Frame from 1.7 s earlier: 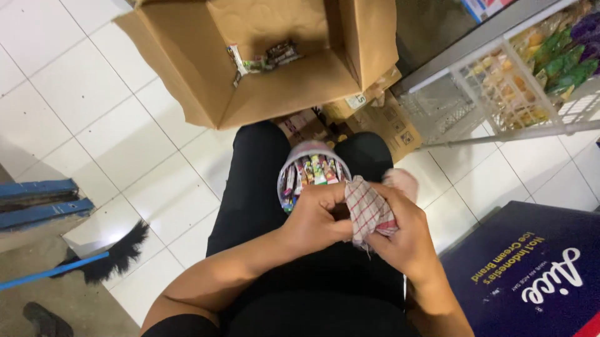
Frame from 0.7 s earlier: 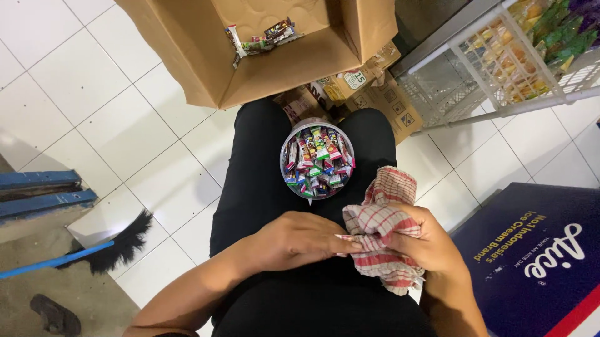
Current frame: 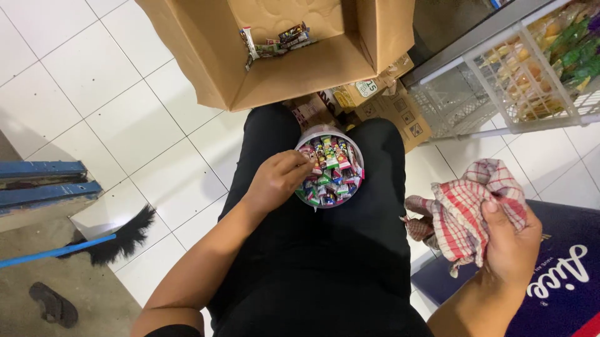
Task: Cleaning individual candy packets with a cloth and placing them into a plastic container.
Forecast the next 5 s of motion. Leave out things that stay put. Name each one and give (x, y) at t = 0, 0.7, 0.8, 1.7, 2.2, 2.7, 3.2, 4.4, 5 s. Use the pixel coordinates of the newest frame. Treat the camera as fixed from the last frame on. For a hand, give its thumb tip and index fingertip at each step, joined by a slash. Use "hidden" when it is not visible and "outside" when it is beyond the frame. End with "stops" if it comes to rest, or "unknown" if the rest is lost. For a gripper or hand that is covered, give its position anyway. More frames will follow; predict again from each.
red and white checkered cloth: (466, 213) (426, 179) (424, 177) (414, 176) (421, 178) (364, 190) (390, 225) (429, 209) (413, 174)
pink and white candy packet: hidden hidden hidden hidden (278, 31) (305, 98) (347, 205) (310, 154) hidden
left hand: (308, 173)/(315, 162) (274, 84)/(280, 76) (260, 51)/(267, 40) (274, 57)/(269, 45) (270, 36)/(269, 33) (345, 193)/(354, 189) (339, 208)/(350, 190) (306, 158)/(308, 149) (248, 33)/(250, 22)
right hand: (489, 202)/(488, 194) (437, 163)/(434, 155) (436, 161)/(433, 153) (422, 166)/(420, 162) (431, 171)/(429, 165) (368, 211)/(370, 169) (389, 238)/(383, 212) (425, 203)/(432, 186) (421, 160)/(423, 155)

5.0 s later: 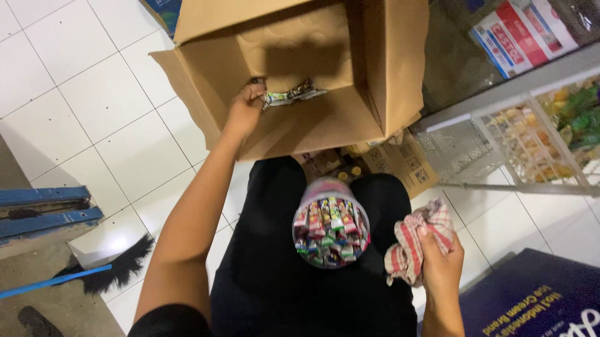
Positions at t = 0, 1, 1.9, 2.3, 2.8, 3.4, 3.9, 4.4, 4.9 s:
red and white checkered cloth: (416, 243) (397, 236) (378, 292) (379, 296) (441, 288) (424, 282) (419, 250) (393, 224) (386, 223)
green and white candy packet: (276, 97) hidden (346, 291) (341, 254) (334, 212) hidden hidden hidden hidden
left hand: (262, 97)/(265, 87) (265, 103)/(266, 104) (340, 280)/(338, 275) (346, 295)/(354, 282) (329, 215)/(337, 205) (338, 212)/(344, 196) (286, 171)/(288, 163) (283, 108)/(289, 99) (291, 94)/(288, 86)
right hand: (424, 230)/(427, 224) (400, 227)/(402, 216) (373, 311)/(374, 282) (372, 307)/(368, 286) (444, 282)/(450, 276) (422, 278)/(428, 269) (421, 240)/(426, 233) (403, 205)/(395, 204) (394, 207)/(387, 207)

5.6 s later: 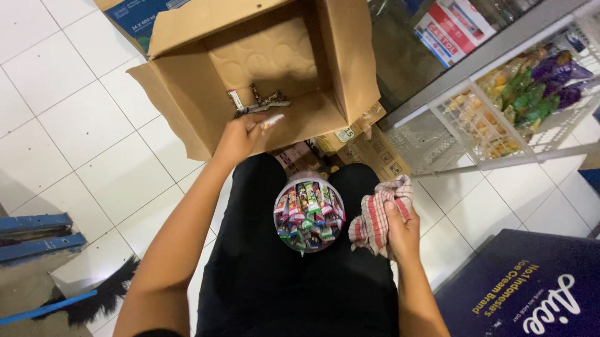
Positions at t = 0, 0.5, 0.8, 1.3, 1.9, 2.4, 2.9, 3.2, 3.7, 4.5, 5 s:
red and white checkered cloth: (379, 217) (346, 271) (363, 296) (365, 295) (413, 273) (406, 270) (406, 269) (404, 267) (390, 252) (377, 227) (370, 218)
pink and white candy packet: (271, 122) (301, 212) (328, 292) (330, 284) (307, 200) hidden hidden hidden hidden hidden hidden
left hand: (259, 125)/(264, 118) (328, 273)/(330, 265) (322, 293)/(324, 288) (322, 296)/(327, 282) (308, 201)/(310, 192) (309, 203)/(307, 199) (312, 194)/(308, 190) (322, 193)/(309, 198) (318, 206)/(310, 191) (262, 105)/(267, 98) (260, 113)/(259, 113)
right hand: (393, 205)/(387, 201) (348, 293)/(349, 260) (365, 313)/(357, 283) (369, 303)/(364, 274) (416, 270)/(427, 254) (406, 264)/(415, 248) (407, 264)/(416, 247) (403, 264)/(412, 245) (390, 246)/(396, 229) (393, 206)/(385, 213) (383, 197)/(377, 200)

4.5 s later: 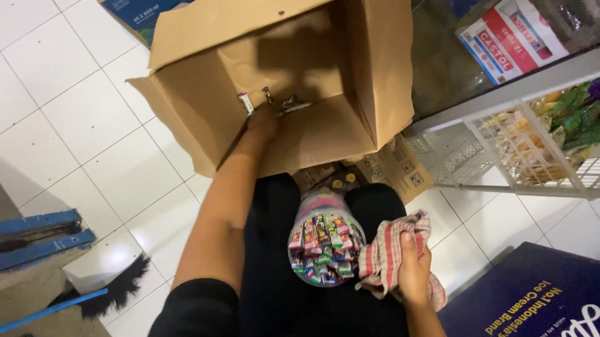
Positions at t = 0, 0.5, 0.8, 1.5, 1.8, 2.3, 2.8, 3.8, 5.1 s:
red and white checkered cloth: (389, 255) (382, 246) (386, 239) (375, 301) (350, 316) (381, 317) (411, 319) (395, 278) (445, 259)
pink and white candy packet: hidden hidden (262, 129) (345, 269) (347, 278) (351, 294) (300, 261) hidden hidden
left hand: (271, 115)/(276, 106) (269, 123)/(267, 121) (259, 137)/(263, 129) (320, 268)/(334, 260) (336, 281)/(346, 279) (332, 288)/(346, 284) (309, 263)/(317, 253) (310, 234)/(310, 215) (270, 127)/(269, 122)
right hand: (407, 235)/(398, 240) (398, 225)/(390, 227) (404, 217)/(396, 212) (367, 289)/(373, 269) (346, 329)/(340, 290) (367, 303)/(376, 282) (405, 307)/(414, 293) (399, 252)/(405, 240) (484, 242)/(456, 226)

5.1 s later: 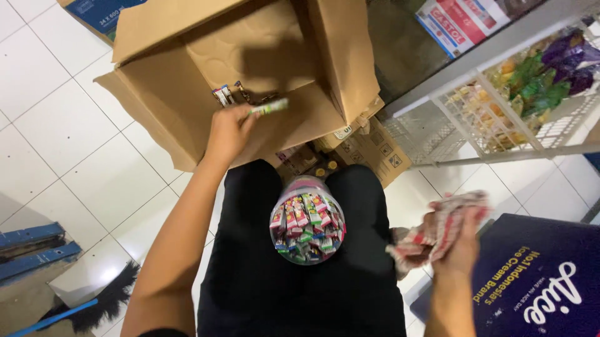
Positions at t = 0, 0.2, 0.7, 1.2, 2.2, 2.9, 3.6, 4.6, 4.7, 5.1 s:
red and white checkered cloth: (437, 232) (422, 259) (377, 297) (381, 312) (401, 291) (387, 241) (372, 238) (352, 289) (354, 294) (359, 292)
green and white candy packet: (269, 108) (332, 212) (335, 302) (326, 329) hidden hidden hidden hidden hidden hidden
dark candy packet: hidden (261, 107) (261, 107) (261, 107) (261, 107) (261, 107) hidden (326, 283) (326, 288) (306, 273)
left hand: (257, 119)/(256, 115) (298, 214)/(299, 209) (321, 306)/(328, 295) outside/(313, 333) (308, 195)/(305, 199) (236, 135)/(237, 127) (268, 103)/(269, 99) (320, 284)/(324, 276) (315, 288)/(321, 279) (297, 273)/(304, 262)
right hand: (472, 212)/(445, 200) (445, 248)/(442, 219) (370, 313)/(371, 294) (365, 324)/(359, 312) (398, 273)/(395, 266) (419, 206)/(396, 202) (395, 209)/(375, 206) (338, 299)/(340, 271) (339, 304)/(341, 276) (345, 298)/(346, 281)

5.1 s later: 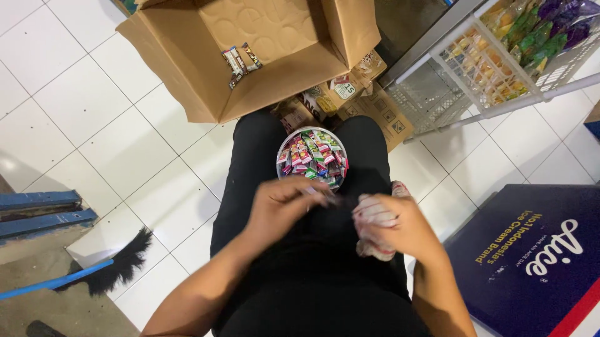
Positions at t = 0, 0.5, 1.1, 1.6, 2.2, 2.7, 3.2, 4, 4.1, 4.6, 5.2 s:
red and white checkered cloth: (375, 225) (409, 215) (393, 199) (381, 199) (374, 194) (375, 199) (387, 230) (406, 228) (407, 228) (403, 227) (403, 198)
dark candy packet with blue end: (251, 55) (251, 55) (251, 55) (249, 52) (247, 49) (350, 180) (353, 223) (295, 144) (301, 142) hidden hidden
left hand: (319, 199)/(325, 190) (309, 152)/(312, 147) (303, 144)/(311, 118) (244, 60)/(238, 55) (253, 56)/(254, 55) (345, 189)/(344, 187) (345, 233)/(354, 222) (297, 150)/(292, 143) (302, 148)/(296, 141) (307, 142)/(302, 140) (245, 86)/(243, 73)
right hand: (362, 230)/(363, 216) (400, 199)/(401, 193) (391, 170)/(389, 168) (395, 166)/(386, 166) (390, 165)/(379, 165) (391, 188)/(374, 166) (367, 240)/(372, 229) (397, 212)/(396, 213) (396, 212)/(395, 214) (391, 210)/(389, 211) (422, 159)/(404, 164)

